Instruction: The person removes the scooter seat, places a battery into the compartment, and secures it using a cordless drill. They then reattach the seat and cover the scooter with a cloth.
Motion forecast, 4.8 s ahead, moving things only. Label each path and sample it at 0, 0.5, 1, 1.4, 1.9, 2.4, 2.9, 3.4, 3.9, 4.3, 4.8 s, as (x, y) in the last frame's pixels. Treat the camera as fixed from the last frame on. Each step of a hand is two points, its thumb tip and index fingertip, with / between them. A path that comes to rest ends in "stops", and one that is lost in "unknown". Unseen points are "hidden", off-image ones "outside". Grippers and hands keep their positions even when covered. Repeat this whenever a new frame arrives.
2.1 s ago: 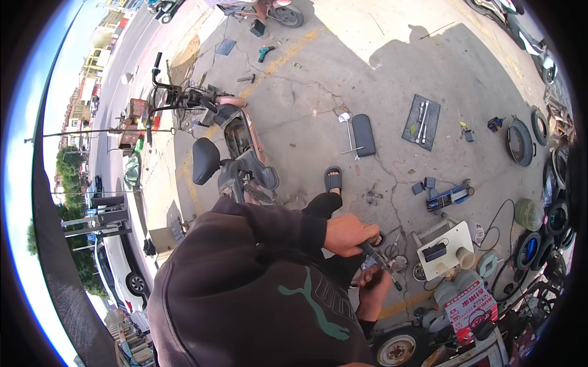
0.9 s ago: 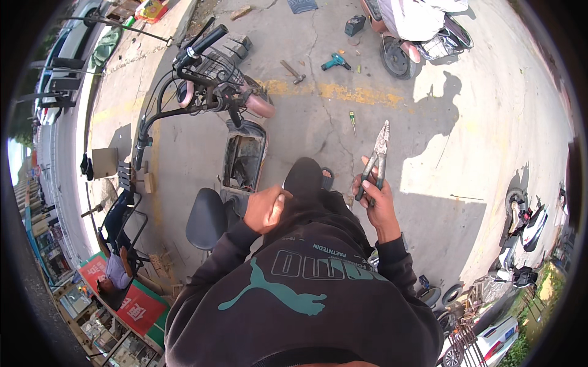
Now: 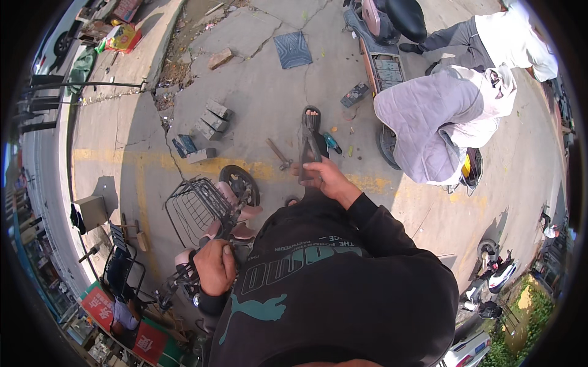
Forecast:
black-handled pliers: (311, 149) (323, 76) (387, 94) (392, 90) (383, 94) (380, 94) (383, 92) stops
worn teal battery: (390, 78) (390, 78) (390, 78) (390, 78) (390, 78) (390, 78) hidden hidden hidden hidden (401, 90)
left hand: (227, 247)/(228, 246) (221, 154)/(218, 170) (248, 35)/(235, 43) (267, 40)/(256, 46) (277, 40)/(268, 45) (321, 42)/(322, 47) (380, 84)/(382, 84) (378, 95)/(378, 97) (375, 95)/(377, 97) (373, 94)/(376, 95) (350, 76)/(353, 78)
right hand: (307, 163)/(303, 156) (324, 86)/(323, 91) (379, 91)/(378, 97) (397, 95)/(403, 99) (395, 99)/(402, 101) (392, 99)/(396, 103) (391, 95)/(393, 100) stops

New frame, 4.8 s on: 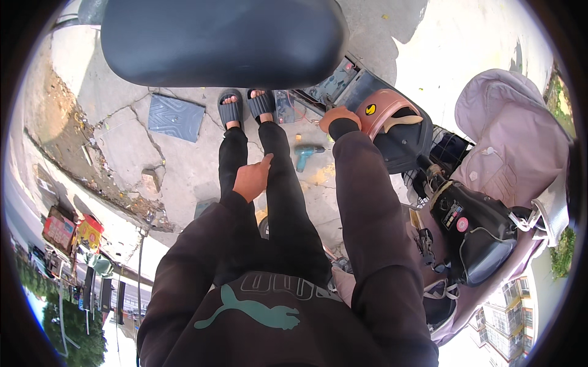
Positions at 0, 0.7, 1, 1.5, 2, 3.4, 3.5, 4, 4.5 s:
black-handled pliers: (312, 104) hidden hidden hidden hidden (232, 173) (224, 158) (182, 191) (187, 193)
worn teal battery: (338, 83) (343, 81) (339, 100) (265, 160) (249, 175) (254, 182) stops
left hand: (267, 168)/(270, 156) (196, 213)/(195, 206) (176, 217)/(178, 210) (130, 200)/(131, 196) (96, 195)/(97, 190) (230, 176)/(223, 176) (224, 162)/(217, 162) (183, 198)/(175, 198) (186, 203)/(181, 200)
right hand: (331, 117)/(339, 116) (367, 128)/(369, 128) (355, 173)/(359, 167) (266, 202)/(278, 206) (245, 211)/(251, 206) (215, 189)/(228, 182) (227, 186)/(241, 183) (248, 176)/(259, 180) (240, 191)/(248, 200)

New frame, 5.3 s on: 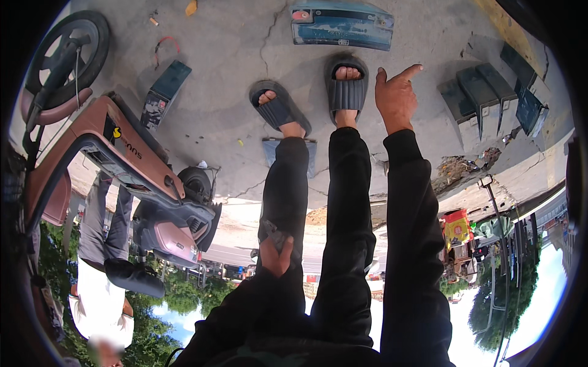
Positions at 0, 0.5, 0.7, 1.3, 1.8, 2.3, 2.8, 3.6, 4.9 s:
black-handled pliers: (274, 236) (271, 234) (274, 235) (277, 238) (278, 236) (277, 233) (283, 230) (285, 232) (287, 223)
worn teal battery: (342, 25) (342, 25) (342, 25) (342, 25) (342, 25) (342, 25) (349, 26) (348, 30) (343, 13)
left hand: (290, 238)/(288, 239) (285, 236)/(284, 236) (287, 237)/(286, 237) (290, 238)/(289, 239) (292, 238)/(290, 237) (291, 235)/(291, 236) (298, 233)/(296, 233) (300, 234)/(297, 232) (301, 227)/(301, 227)
right hand: (380, 71)/(417, 57) (342, 71)/(357, 35) (369, 71)/(413, 54) (276, 96)/(279, 74) (265, 82)/(265, 63) (347, 81)/(350, 81) (385, 12)/(400, 23) (388, 21)/(401, 23) (336, 89)/(332, 95)

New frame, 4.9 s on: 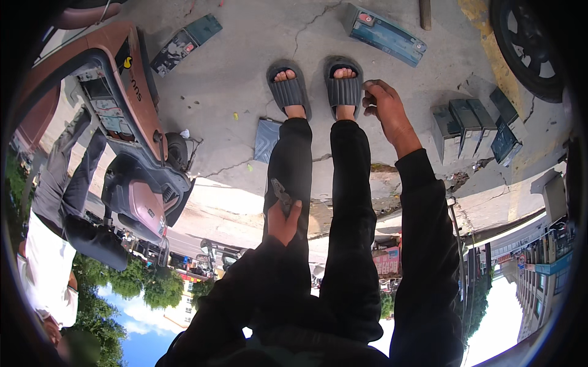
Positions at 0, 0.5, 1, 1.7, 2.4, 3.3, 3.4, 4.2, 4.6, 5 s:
black-handled pliers: (283, 198) (274, 180) (254, 131) (225, 125) outside outside outside outside outside outside
black battery with red terminal: (185, 45) (185, 45) (185, 45) (185, 45) (185, 45) (185, 42) (185, 42) (199, 33) (202, 41) (198, 49)
left hand: (299, 203)/(296, 204) (286, 219)/(271, 189) (239, 153)/(248, 153) (227, 120)/(237, 124) (244, 46)/(244, 47) (226, 47)/(213, 35) (222, 48)/(205, 35) (184, 63)/(158, 53) (199, 65)/(179, 61) (225, 129)/(211, 125)
right hand: (371, 83)/(363, 87) (247, 223)/(250, 175) (237, 148)/(244, 145) (215, 139)/(213, 128) outside outside outside outside (203, 41)/(171, 44) (216, 96)/(191, 94)

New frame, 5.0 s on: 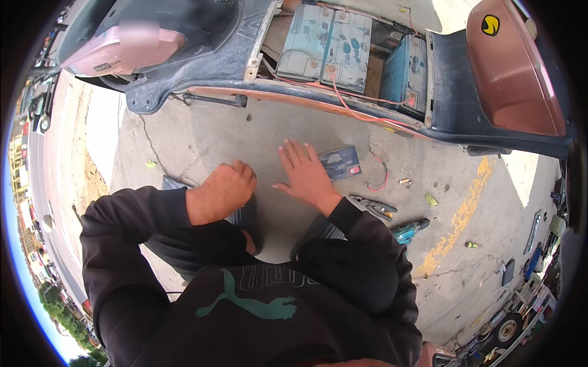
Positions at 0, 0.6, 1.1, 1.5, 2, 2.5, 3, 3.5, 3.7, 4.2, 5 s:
black battery with red terminal: (335, 164) (325, 168) (337, 173) (334, 176) (340, 185) (315, 192) (304, 192) (316, 144) (326, 48) (367, 7) (385, 10)
left hand: (244, 205)/(247, 184) (325, 176)/(315, 148) (324, 209)/(324, 177) (314, 181)/(319, 175) (335, 166)/(323, 159) (296, 174)/(303, 186) (271, 169)/(289, 168) (250, 117)/(277, 80) (274, 30)/(305, 33) outside outside/(394, 5)
right hand: (281, 187)/(286, 150) (350, 168)/(353, 174) (326, 178)/(341, 188) (321, 179)/(346, 188) (326, 193)/(356, 189) (302, 209)/(341, 195) (280, 232)/(339, 199) (279, 227)/(430, 159) (291, 136)/(451, 48) (341, 46)/(453, 13) (370, 37)/(446, 24)

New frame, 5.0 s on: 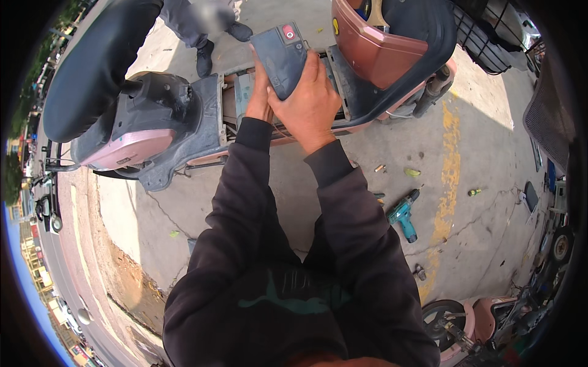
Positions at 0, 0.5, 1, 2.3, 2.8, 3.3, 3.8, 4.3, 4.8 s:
black battery with red terminal: (283, 61) (314, 56) (310, 59) (308, 95) stops
small metal screw: hidden hidden hidden hidden hidden hidden (311, 107) (382, 195) (379, 195)
left hand: (259, 53)/(291, 50) (289, 45)/(295, 37) (290, 48)/(302, 48) (277, 69)/(279, 60) (291, 78)/(290, 73) (278, 86)/(279, 78) (317, 119)/(320, 110) (375, 195)/(381, 185) (376, 199)/(379, 196)
right hand: (278, 88)/(315, 51) (298, 73)/(335, 50) (295, 74)/(330, 59) (312, 69)/(313, 59) (419, 127)/(420, 120) (395, 219)/(400, 213) (370, 203)/(375, 204) (386, 196)/(380, 194) (395, 206)/(400, 200)

